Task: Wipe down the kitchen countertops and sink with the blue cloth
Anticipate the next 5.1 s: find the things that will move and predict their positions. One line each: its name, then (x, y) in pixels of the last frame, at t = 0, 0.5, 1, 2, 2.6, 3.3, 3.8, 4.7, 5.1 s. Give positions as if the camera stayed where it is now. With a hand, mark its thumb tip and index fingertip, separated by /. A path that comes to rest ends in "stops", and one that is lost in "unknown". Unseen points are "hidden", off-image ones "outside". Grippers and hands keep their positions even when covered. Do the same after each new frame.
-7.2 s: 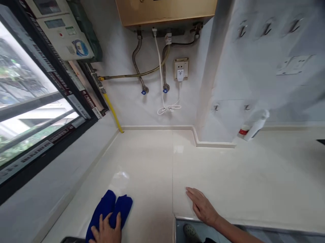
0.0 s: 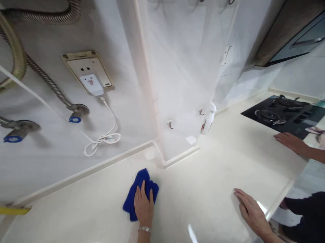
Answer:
blue cloth: (141, 195) (145, 156) (147, 157) (184, 232) (111, 235) (210, 214) (147, 216) (148, 172) (154, 171)
left hand: (149, 189)/(141, 182) (151, 151)/(149, 146) (154, 156)/(154, 151) outside/(192, 226) (123, 219)/(112, 215) (220, 226)/(222, 212) (156, 218)/(151, 203) (158, 170)/(151, 163) (164, 170)/(157, 163)

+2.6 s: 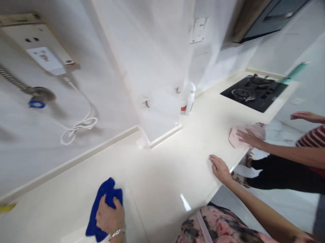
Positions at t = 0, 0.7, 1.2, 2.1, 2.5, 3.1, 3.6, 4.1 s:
blue cloth: (105, 209) (190, 178) (137, 189) (136, 155) (141, 153) (200, 184) (176, 231) outside
left hand: (115, 195)/(104, 194) (197, 185)/(199, 174) (145, 189)/(141, 179) (145, 151)/(138, 146) (150, 151)/(144, 146) (211, 188)/(206, 178) (185, 235)/(176, 223) outside

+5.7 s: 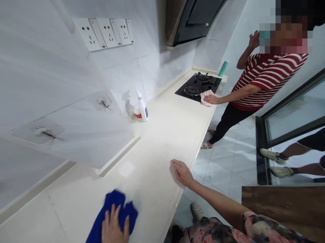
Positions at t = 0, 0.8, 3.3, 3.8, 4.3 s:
blue cloth: hidden (166, 145) hidden hidden outside

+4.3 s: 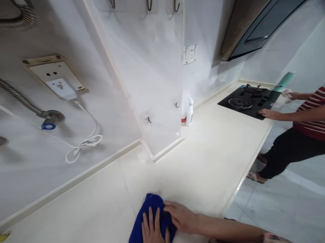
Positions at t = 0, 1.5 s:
blue cloth: (152, 220) (141, 187)
left hand: (160, 223)/(158, 205) (149, 184)/(145, 175)
right hand: (174, 222)/(162, 212) (189, 206)/(186, 207)

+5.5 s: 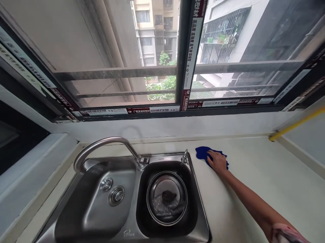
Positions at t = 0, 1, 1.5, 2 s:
blue cloth: (211, 157) (153, 152) (171, 148) (216, 159)
right hand: (208, 156)/(207, 152) (150, 159)/(143, 155) (169, 150)/(163, 150) (213, 158)/(209, 151)

